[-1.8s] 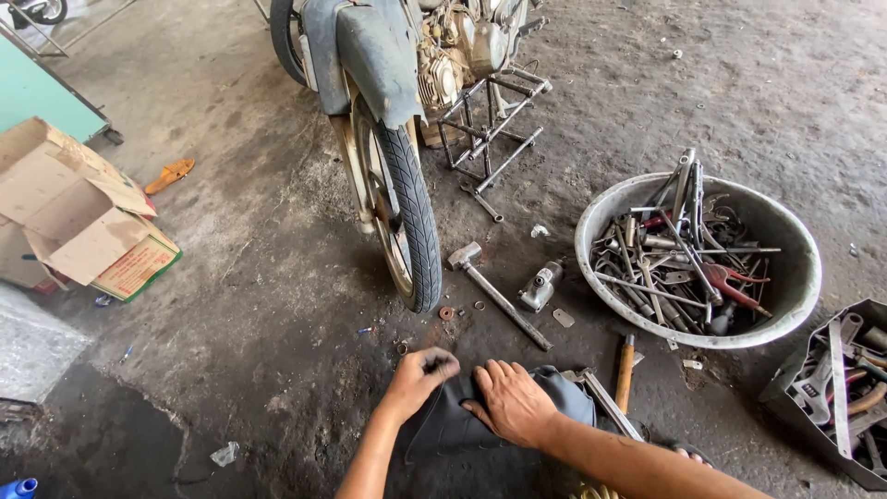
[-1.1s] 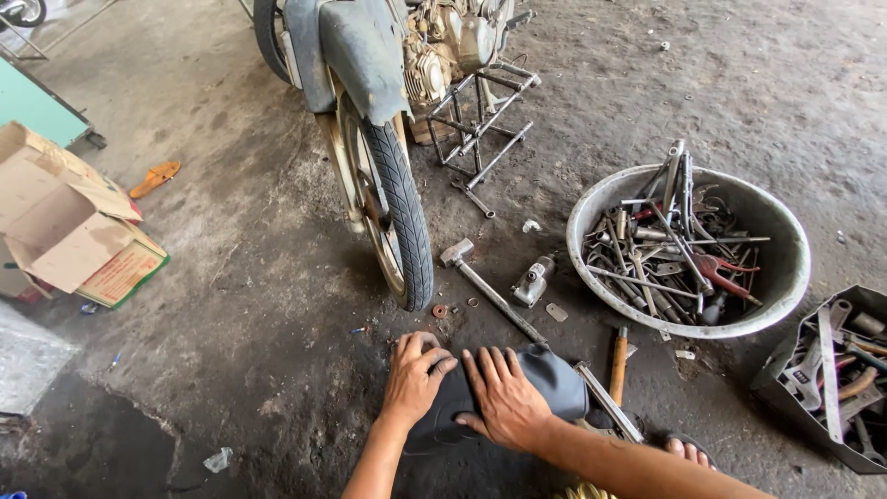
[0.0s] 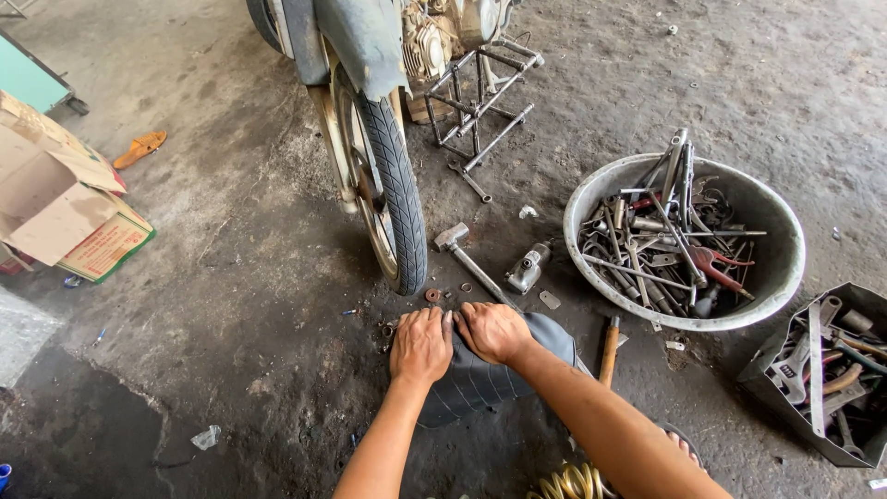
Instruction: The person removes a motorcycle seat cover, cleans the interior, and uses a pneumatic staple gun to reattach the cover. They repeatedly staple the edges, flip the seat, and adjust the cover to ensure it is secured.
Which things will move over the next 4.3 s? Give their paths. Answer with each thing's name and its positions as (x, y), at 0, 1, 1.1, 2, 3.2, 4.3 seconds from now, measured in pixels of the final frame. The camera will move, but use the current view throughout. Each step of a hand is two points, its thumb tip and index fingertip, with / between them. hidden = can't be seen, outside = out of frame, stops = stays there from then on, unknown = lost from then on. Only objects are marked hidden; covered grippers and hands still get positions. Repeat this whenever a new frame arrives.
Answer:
motorcycle seat with black cover: (478, 369) (482, 357) (483, 355) (468, 367) (461, 382) (474, 385)
left hand: (448, 316)/(439, 322) (481, 349)/(460, 308) (478, 349)/(467, 309) (450, 327)/(433, 317) (435, 334)/(433, 328) (456, 359)/(423, 346)
right hand: (457, 324)/(471, 322) (475, 330)/(484, 311) (476, 324)/(484, 296) (465, 319)/(492, 317) (454, 332)/(469, 336) (462, 341)/(482, 339)

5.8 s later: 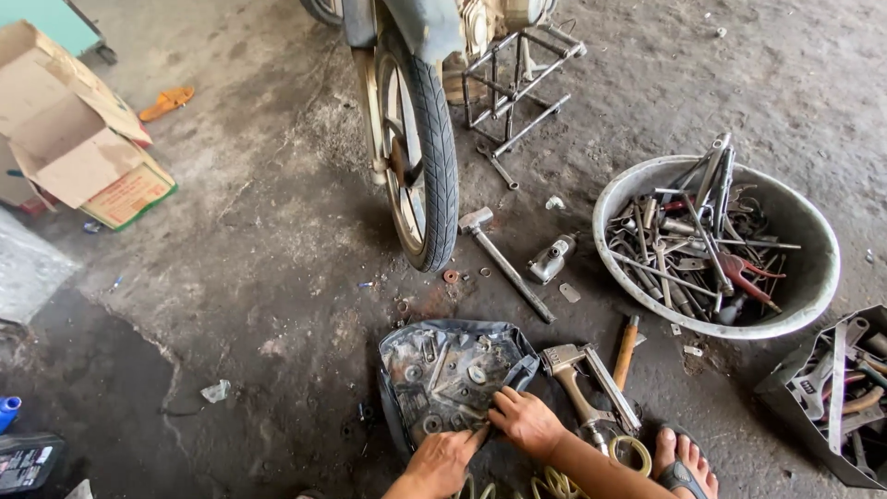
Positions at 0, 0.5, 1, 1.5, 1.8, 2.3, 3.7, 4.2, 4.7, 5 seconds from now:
motorcycle seat with black cover: (452, 377) (401, 378) (408, 393) (409, 393) (408, 389) (407, 390) (403, 384) stops
pneumatic staple gun: (585, 385) (585, 385) (582, 376) (536, 342) (488, 380) (458, 385) (464, 399) (453, 399) (454, 402) (464, 394)
left hand: (463, 451)/(485, 423) (449, 439)/(453, 408) (454, 449)/(461, 415) (453, 446)/(459, 412) (452, 441)/(459, 411) (449, 446)/(458, 412) (438, 442)/(446, 409) unknown
right hand: (497, 424)/(500, 418) (464, 407)/(468, 400) (550, 378)/(562, 353) (545, 367)/(547, 362) (509, 405)/(513, 412) (487, 408)/(489, 408) (493, 424)/(498, 426) (481, 416)/(479, 403) (480, 419)/(485, 406) (487, 421)/(490, 421)

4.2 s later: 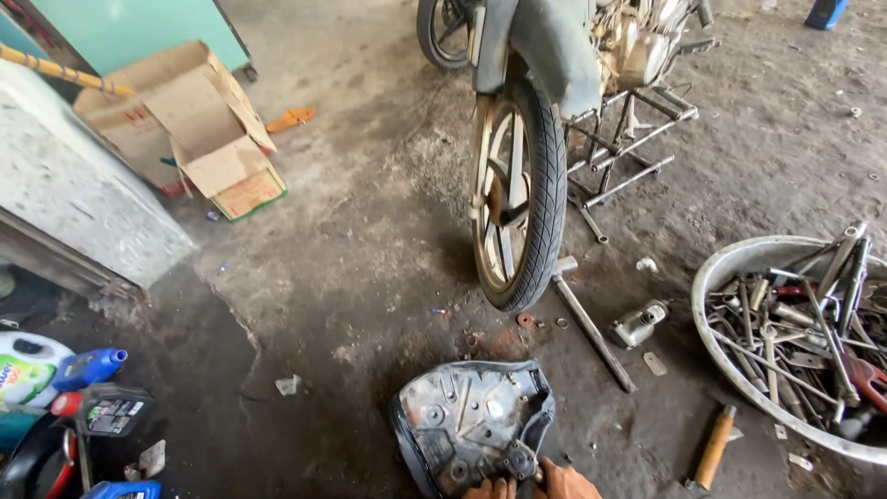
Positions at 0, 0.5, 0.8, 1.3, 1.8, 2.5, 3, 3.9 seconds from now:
motorcycle seat with black cover: (466, 431) (465, 431) (465, 431) (467, 430) (470, 424) (471, 427) (468, 430) (461, 389)
pneumatic staple gun: (523, 463) (525, 466) (546, 463) (515, 468) (522, 469) (501, 480) (520, 489) (578, 449)
right hand: (542, 489)/(541, 473) (541, 491)/(548, 478) (555, 497)/(557, 498) (532, 498)/outside (539, 498)/outside outside outside (585, 480)/(587, 479)

